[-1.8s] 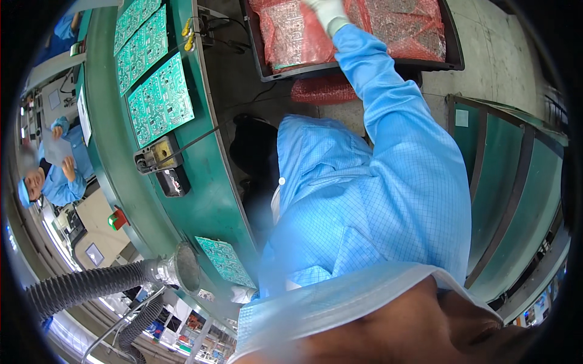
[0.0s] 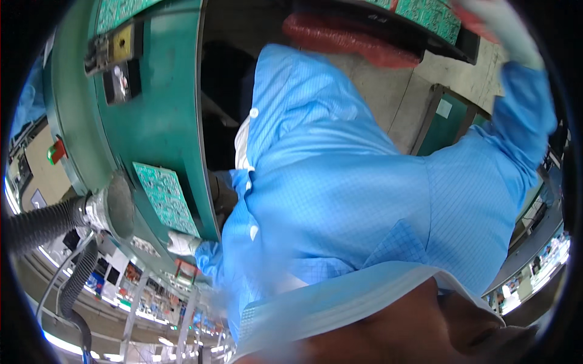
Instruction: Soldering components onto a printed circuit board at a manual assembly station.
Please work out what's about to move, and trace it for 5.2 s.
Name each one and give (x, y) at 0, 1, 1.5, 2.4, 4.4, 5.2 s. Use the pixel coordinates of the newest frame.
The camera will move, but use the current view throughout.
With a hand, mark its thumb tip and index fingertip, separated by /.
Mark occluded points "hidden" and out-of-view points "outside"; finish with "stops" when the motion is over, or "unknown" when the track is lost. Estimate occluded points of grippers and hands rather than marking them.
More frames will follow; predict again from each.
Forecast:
red bubble wrap sheet: (474, 20) (358, 40) (355, 42) (349, 46) hidden outside
left hand: (168, 230)/(166, 237) (169, 232)/(171, 239) (168, 235)/(169, 239) (168, 238)/(170, 246) (221, 284)/(220, 287) (210, 284)/(211, 287)
right hand: outside (346, 67)/(349, 63) (345, 42)/(354, 26) (333, 49)/(347, 39) (167, 278)/(160, 276) (174, 223)/(142, 222)

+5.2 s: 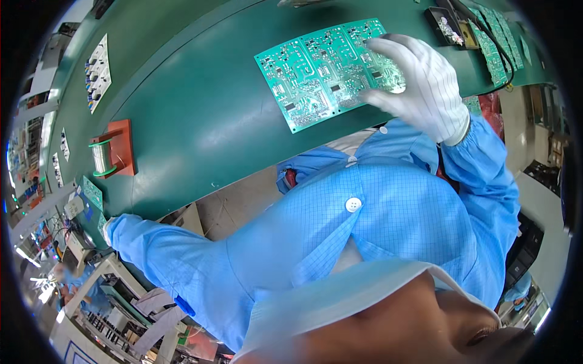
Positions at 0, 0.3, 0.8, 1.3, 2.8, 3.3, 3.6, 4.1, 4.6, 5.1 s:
large green three-section circuit board: (328, 73) (332, 75) (258, 71) stops
small green circuit board: (102, 225) (103, 230) (130, 181) (389, 72) stops
soldering iron: (463, 11) (463, 11) (463, 11) (496, 45) (461, 77) (460, 81) (456, 85) (450, 89) stops
solder wire: hidden (133, 197) (187, 136) (315, 50) (423, 137) (392, 96) (386, 91) (386, 83) stops
left hand: (101, 201)/(97, 206) (97, 213)/(94, 218) (156, 235)/(136, 234) (368, 71)/(346, 64) (412, 120)/(420, 114) (398, 94)/(406, 85) (398, 86)/(404, 79) (397, 83)/(403, 73) stops
right hand: (376, 96)/(377, 45) (386, 101)/(389, 63) (378, 55)/(383, 29) (486, 49)/(484, 35) (467, 82)/(470, 75) (464, 87)/(470, 79) (458, 94)/(467, 85) (448, 96)/(459, 88) (446, 93)/(457, 85) (448, 91)/(458, 84)

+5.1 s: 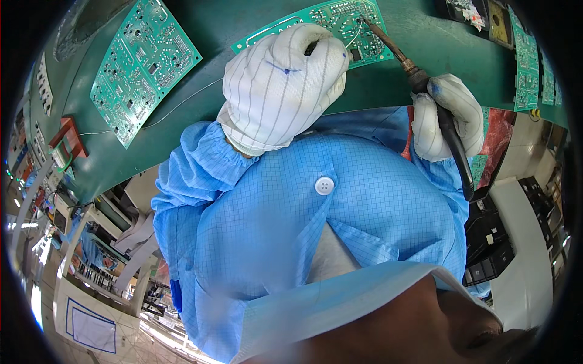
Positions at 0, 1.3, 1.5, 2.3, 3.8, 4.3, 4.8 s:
large green three-section circuit board: (141, 70) (141, 70) (141, 70) (200, 56) (223, 52) stops
soldering iron: (420, 82) (458, 25) (459, 29) (458, 31) (423, 50) (420, 44) (441, 63)
solder wire: (352, 41) (93, 63) (98, 52) (181, 70) (313, 35) (316, 29) (318, 35)
right hand: (418, 87)/(438, 84) (461, 41)/(470, 33) (462, 43)/(471, 36) (466, 47)/(472, 37) (436, 84)/(440, 58) (428, 82)/(434, 55) (440, 89)/(452, 66)

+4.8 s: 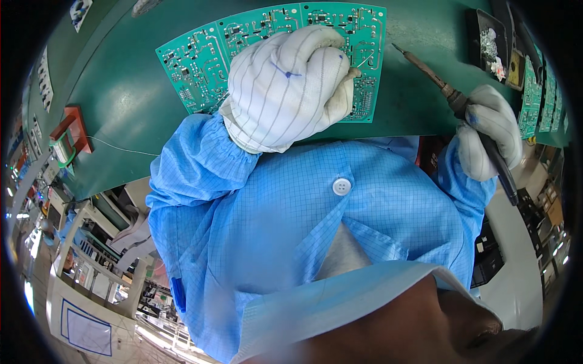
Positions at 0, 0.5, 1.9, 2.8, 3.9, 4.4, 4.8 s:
large green three-section circuit board: (273, 60) (273, 58) (277, 50) (284, 36) stops
soldering iron: (458, 103) (442, 109) (460, 58) (444, 57) (427, 106) (502, 83) (504, 97)
solder wire: (362, 64) (365, 65) (295, 61) (358, 86) (353, 135) (96, 136) (154, 129)
left hand: (329, 66)/(330, 65) (334, 71)/(339, 63) (276, 63)/(267, 64) (346, 89)/(335, 88) (332, 157)/(314, 139) (119, 146)/(114, 144) (158, 150)/(162, 149)
right hand: (453, 122)/(467, 108) (444, 120)/(453, 111) (464, 73)/(471, 63) (420, 94)/(425, 57) (404, 127)/(410, 123) (496, 82)/(503, 79) (497, 89)/(499, 81)

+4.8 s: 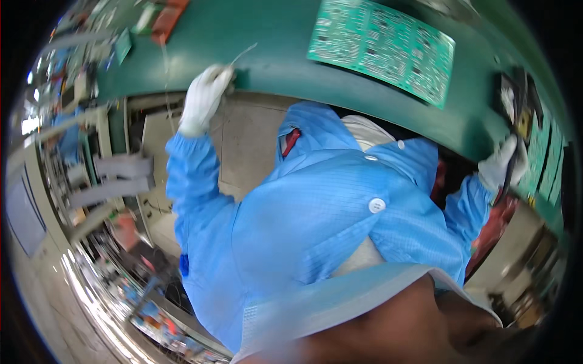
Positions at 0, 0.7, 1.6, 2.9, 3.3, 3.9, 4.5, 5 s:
large green three-section circuit board: (383, 47) (380, 52) (375, 57) (376, 58) (377, 51) (370, 52) stops
soldering iron: (516, 146) (517, 143) (487, 106) (486, 106) (487, 102) (478, 114) (469, 137) (478, 132)
solder wire: (240, 56) (402, 39) (398, 47) (400, 49) (400, 38) (416, 88) (397, 94) (412, 92)
left hand: (231, 73)/(231, 77) (383, 44)/(381, 39) (380, 49)/(387, 48) (383, 49)/(386, 50) (382, 44)/(388, 41) (392, 88)/(398, 80) (381, 95)/(382, 91) (395, 95)/(397, 88)
right hand: (511, 137)/(514, 135) (512, 143)/(518, 149) (484, 112)/(497, 113) (483, 112)/(496, 113) (483, 108)/(497, 108) (473, 119)/(487, 117) (462, 146)/(476, 142) (476, 145)/(481, 132)

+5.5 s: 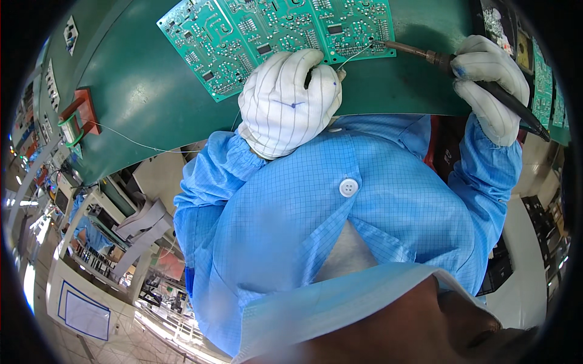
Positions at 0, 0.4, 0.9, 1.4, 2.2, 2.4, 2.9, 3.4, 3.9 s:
soldering iron: (450, 64) (448, 59) (448, 57) (513, 65) (459, 50) (458, 50) (463, 52) (439, 63) (515, 65)
solder wire: (350, 59) (350, 58) (340, 62) (331, 74) (328, 71) (326, 74) (248, 74) (254, 69) (236, 62)
left hand: (331, 74)/(325, 67) (329, 73)/(324, 68) (321, 77)/(317, 73) (309, 86)/(307, 85) (306, 84)/(304, 86) (305, 88)/(299, 88) (238, 95)/(223, 94) (241, 81)/(236, 83) (223, 81)/(215, 86)
right hand: (465, 94)/(461, 71) (462, 86)/(460, 67) (464, 88)/(460, 64) (509, 74)/(511, 67) (454, 62)/(461, 61) (455, 62)/(462, 61) (470, 63)/(478, 53) (449, 79)/(463, 70) (513, 78)/(520, 76)

